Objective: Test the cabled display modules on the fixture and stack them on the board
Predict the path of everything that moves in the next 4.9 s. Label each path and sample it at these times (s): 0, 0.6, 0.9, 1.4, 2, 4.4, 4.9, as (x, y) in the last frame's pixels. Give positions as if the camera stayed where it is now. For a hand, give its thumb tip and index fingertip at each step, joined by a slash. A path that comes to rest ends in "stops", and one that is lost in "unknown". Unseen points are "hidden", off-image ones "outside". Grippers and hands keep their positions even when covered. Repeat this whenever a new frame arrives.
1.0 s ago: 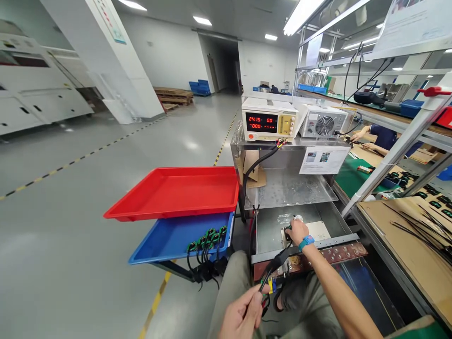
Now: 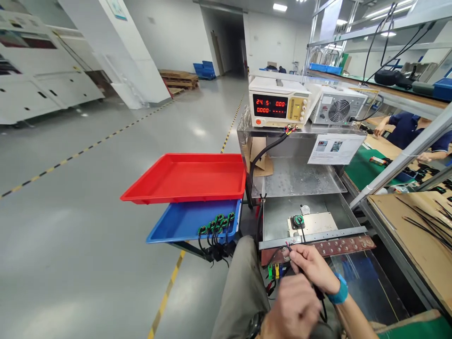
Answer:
black and green cabled display module: (305, 247) (315, 275) (314, 274) (316, 279) (315, 279) (280, 249) (286, 248)
left hand: (315, 296)/(314, 305) (276, 274)/(277, 285) (274, 273)/(274, 283) (266, 272)/(267, 270) (265, 277)/(274, 268) (261, 222)/(257, 239) unknown
right hand: (289, 251)/(285, 260) (282, 287)/(277, 292) (280, 283)/(280, 288) (277, 274)/(275, 282) (278, 272)/(275, 278) (305, 219)/(303, 216) (297, 217)/(301, 212)

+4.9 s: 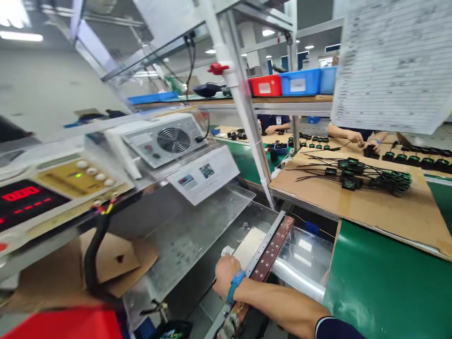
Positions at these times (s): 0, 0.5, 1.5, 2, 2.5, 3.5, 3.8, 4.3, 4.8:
black and green cabled display module: (230, 325) (310, 198) (350, 191) (350, 191) (350, 191) hidden hidden hidden hidden
black and green cabled display module: hidden hidden outside outside (346, 312) outside outside outside outside
right hand: (213, 282)/(217, 268) (359, 189)/(363, 187) outside unknown

